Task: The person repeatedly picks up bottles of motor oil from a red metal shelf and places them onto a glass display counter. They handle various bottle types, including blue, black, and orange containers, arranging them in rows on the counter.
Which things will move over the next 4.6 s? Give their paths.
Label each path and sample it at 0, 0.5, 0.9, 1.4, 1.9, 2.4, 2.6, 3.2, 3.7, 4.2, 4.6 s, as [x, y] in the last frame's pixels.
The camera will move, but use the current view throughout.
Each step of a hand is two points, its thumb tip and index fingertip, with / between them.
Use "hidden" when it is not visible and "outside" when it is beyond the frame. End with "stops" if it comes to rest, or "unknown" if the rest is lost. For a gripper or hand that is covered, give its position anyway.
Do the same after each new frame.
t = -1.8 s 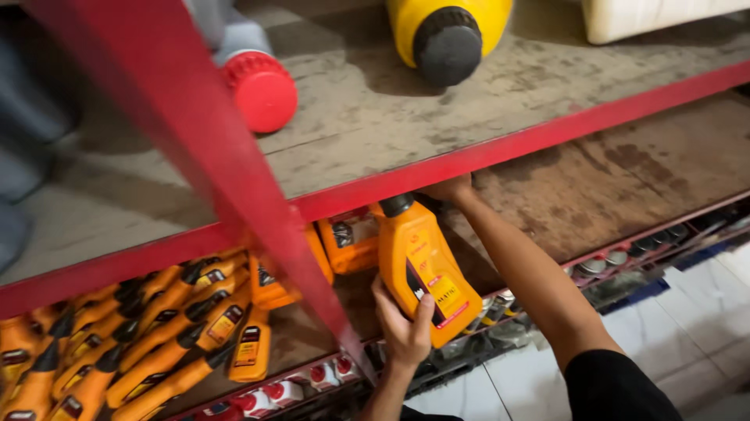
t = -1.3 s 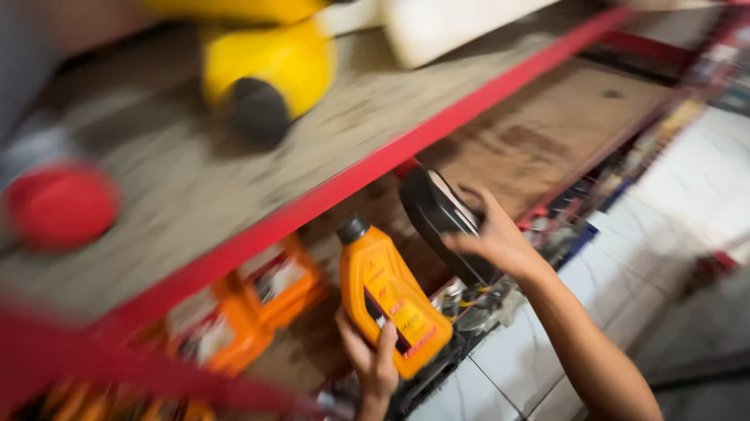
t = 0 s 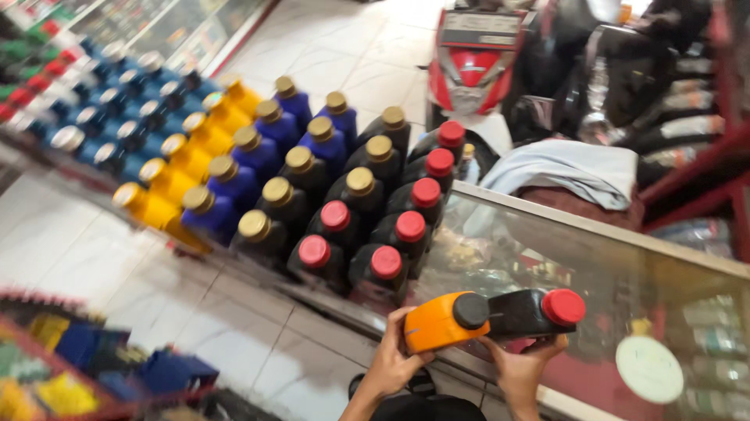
yellow-orange oil bottle with black cap: [445, 323] [446, 311] [452, 305] [462, 296] [479, 213] [454, 208] stops
black oil bottle with red cap: [530, 316] [519, 264] [495, 180] [476, 168] stops
left hand: [432, 360]/[415, 312] [434, 345]/[414, 291] [437, 341]/[416, 289] [436, 327]/[417, 279] [461, 327]/[443, 301] [402, 381]/[391, 358] outside/[357, 418] outside outside outside outside
right hand: [483, 337]/[549, 320] [501, 293]/[514, 293] [485, 214]/[513, 189] [487, 302]/[484, 266] [479, 253]/[487, 221] [440, 291]/[448, 286] [389, 390]/[390, 379] outside unknown

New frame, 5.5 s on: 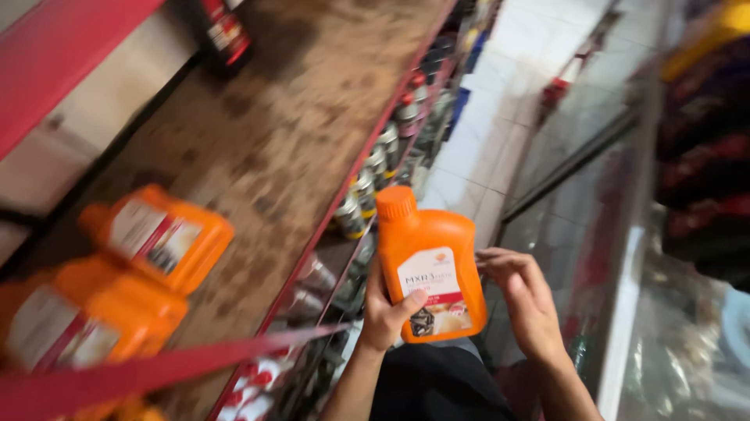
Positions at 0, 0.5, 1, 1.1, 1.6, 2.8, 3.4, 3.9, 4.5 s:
orange oil bottle with orange cap: [429, 271] [678, 342] outside outside outside outside stops
orange oil bottle with orange cap: [162, 240] [162, 240] [162, 240] [162, 240] [162, 240] [162, 240] [162, 240] [162, 240] [157, 223]
left hand: [422, 292]/[406, 247] [666, 356]/[672, 307] outside [749, 399]/outside [727, 373]/outside [682, 340]/[702, 321] [503, 307]/[496, 289] [362, 365]/[359, 355] [359, 385]/[352, 376]
right hand: [498, 280]/[487, 263] [641, 376]/[676, 350] outside outside [740, 412]/outside outside/[723, 420] [533, 290]/[536, 287] [386, 297]/[376, 277] [196, 299]/[167, 285]

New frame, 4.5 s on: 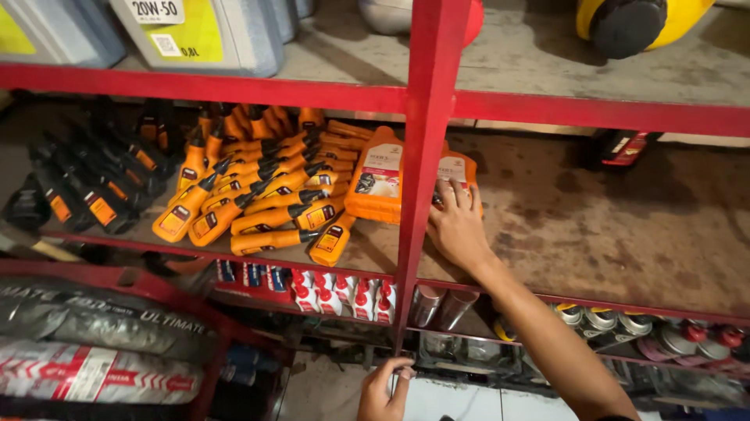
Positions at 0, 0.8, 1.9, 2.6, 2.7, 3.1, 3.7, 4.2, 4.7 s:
orange oil bottle with orange cap: [455, 179] [481, 225] outside outside outside outside outside outside outside
left hand: [406, 369]/[409, 361] [448, 306]/[472, 290] outside/[494, 414] outside outside outside outside outside outside
right hand: [424, 220]/[426, 202] [488, 255]/[505, 220] outside outside outside outside outside outside outside

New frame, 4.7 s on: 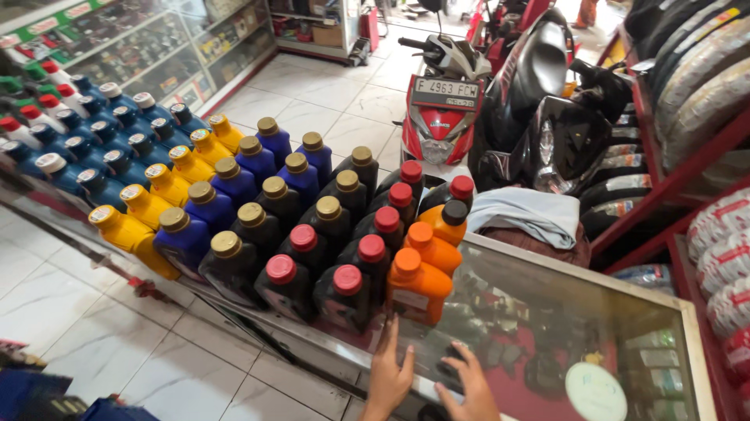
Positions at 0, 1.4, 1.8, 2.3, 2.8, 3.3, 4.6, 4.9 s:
orange oil bottle with orange cap: hidden hidden hidden hidden hidden outside [461, 293] [450, 283]
left hand: [410, 347]/[394, 313] outside outside unknown
right hand: [437, 386]/[444, 360] outside outside unknown

